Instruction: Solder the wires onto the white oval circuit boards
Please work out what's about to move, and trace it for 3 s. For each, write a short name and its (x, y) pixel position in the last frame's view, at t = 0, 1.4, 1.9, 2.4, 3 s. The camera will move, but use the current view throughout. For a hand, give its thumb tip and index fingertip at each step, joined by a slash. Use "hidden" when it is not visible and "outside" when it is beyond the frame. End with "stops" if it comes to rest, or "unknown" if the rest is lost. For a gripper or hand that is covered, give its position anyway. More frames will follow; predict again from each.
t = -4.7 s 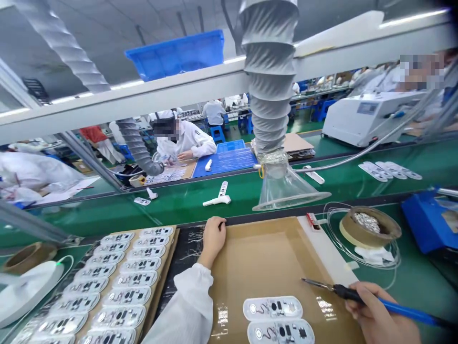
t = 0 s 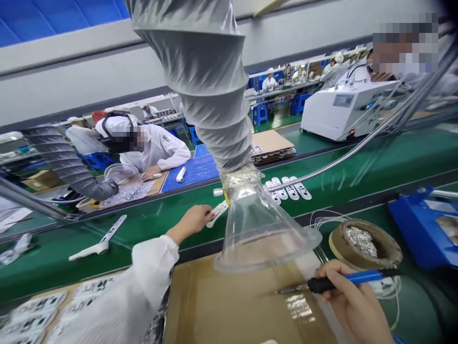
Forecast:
blue soldering iron: (342, 280) (345, 287) (345, 287) (361, 299) (343, 289)
white plastic housing with wires: (217, 214) (235, 274) (240, 280) (237, 276) (278, 298)
left hand: (216, 214)/(212, 216) (222, 292)/(220, 301) (225, 286)/(231, 289) (221, 287)/(223, 297) (258, 312)/(265, 322)
right hand: (325, 267)/(323, 281) (324, 276)/(327, 285) (325, 275)/(327, 286) (341, 285)/(342, 296) (319, 281)/(310, 262)

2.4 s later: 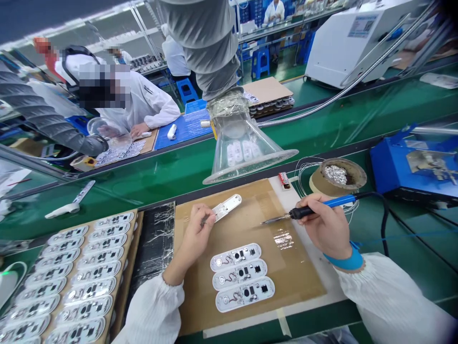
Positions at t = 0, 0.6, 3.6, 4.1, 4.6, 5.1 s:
blue soldering iron: (318, 206) (308, 205) hidden hidden hidden (326, 204)
white plastic housing with wires: (225, 207) (257, 218) hidden hidden hidden (281, 213)
white oval circuit board: (287, 130) (287, 130) (287, 130) (190, 166) (182, 161) (230, 199)
white oval circuit board: (277, 131) (277, 131) (191, 166) (185, 172) (180, 171) (229, 212)
left hand: (211, 214)/(214, 221) (240, 226)/(246, 232) (195, 167)/(193, 165) (193, 170)/(191, 166) (184, 169)/(180, 166) (217, 208)/(220, 214)
right hand: (306, 199)/(305, 208) (290, 202)/(286, 192) unknown

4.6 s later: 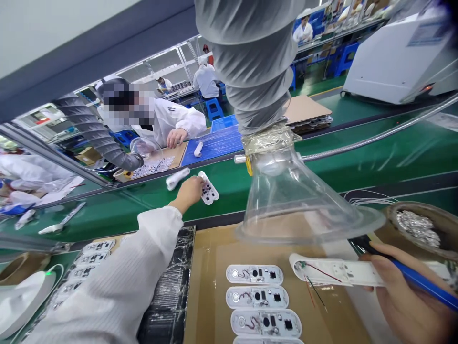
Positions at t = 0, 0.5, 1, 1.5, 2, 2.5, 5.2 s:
blue soldering iron: hidden (415, 279) (418, 282) (411, 278) (388, 272) (398, 265) (340, 253)
white plastic housing with wires: hidden (331, 271) (331, 272) (329, 274) (327, 278) (277, 222) (272, 224)
white oval circuit board: (210, 186) (259, 238) (258, 245) (266, 253) (278, 268) (278, 268) hidden
white oval circuit board: (205, 192) (259, 255) (260, 263) (268, 272) (274, 285) (274, 285) hidden
left hand: (209, 188)/(205, 184) (241, 241)/(245, 248) (242, 242)/(242, 240) (260, 263)/(266, 246) (300, 287)/(319, 286) (264, 237)/(266, 245) (264, 242)/(269, 238)

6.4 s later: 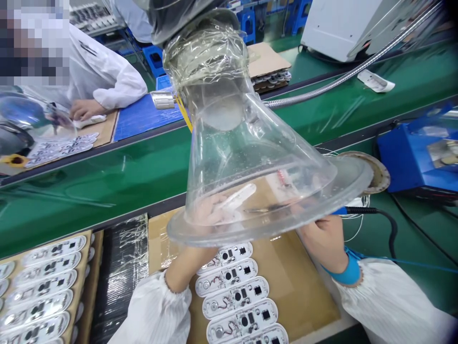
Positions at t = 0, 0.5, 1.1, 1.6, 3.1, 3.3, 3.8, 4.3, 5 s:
right hand: (289, 208)/(282, 206) (282, 209)/(278, 210) stops

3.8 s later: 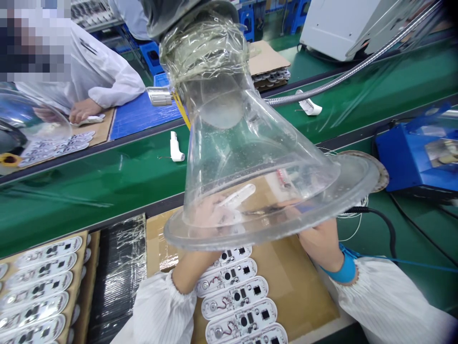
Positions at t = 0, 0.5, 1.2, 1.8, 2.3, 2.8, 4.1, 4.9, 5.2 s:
blue soldering iron: (308, 207) (308, 209) (310, 211) (312, 213) (312, 213) (316, 211) (318, 212) (316, 212) (314, 212)

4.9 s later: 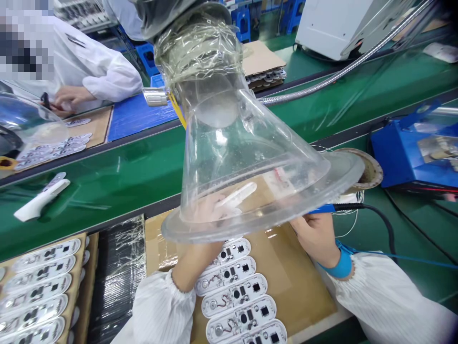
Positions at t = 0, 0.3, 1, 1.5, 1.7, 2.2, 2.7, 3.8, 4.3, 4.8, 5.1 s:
blue soldering iron: (312, 209) (311, 210) (311, 210) (322, 206) (325, 208) (317, 210) (316, 210) (328, 213) (329, 210) (328, 211) (337, 209)
white plastic housing with wires: (238, 197) (238, 197) (238, 197) (233, 196) (174, 211) (49, 168) (19, 190) stops
white plastic housing with wires: (281, 113) (281, 113) (281, 113) (281, 113) (281, 113) (281, 113) (157, 138) (179, 217) (202, 203) (205, 203) (212, 196)
white oval circuit board: hidden hidden hidden hidden hidden (83, 199) (54, 222) stops
left hand: (228, 216)/(228, 219) (230, 218)/(230, 218) (226, 217)/(228, 219) (227, 212)/(228, 219) (200, 196)/(202, 198) (143, 176)/(142, 177) (182, 152)/(174, 148) (188, 214)/(189, 204) (198, 216)/(206, 210) (199, 217)/(206, 217) (206, 217)/(212, 218)
right hand: (279, 209)/(277, 210) (282, 208)/(276, 211) (285, 206)/(279, 213) (304, 200)/(295, 202) (306, 203)/(296, 203) (302, 205)/(293, 205) (301, 204)/(292, 206) (316, 205)/(306, 205) (315, 205)/(305, 205) (315, 204)/(305, 204) (327, 203)/(314, 196)

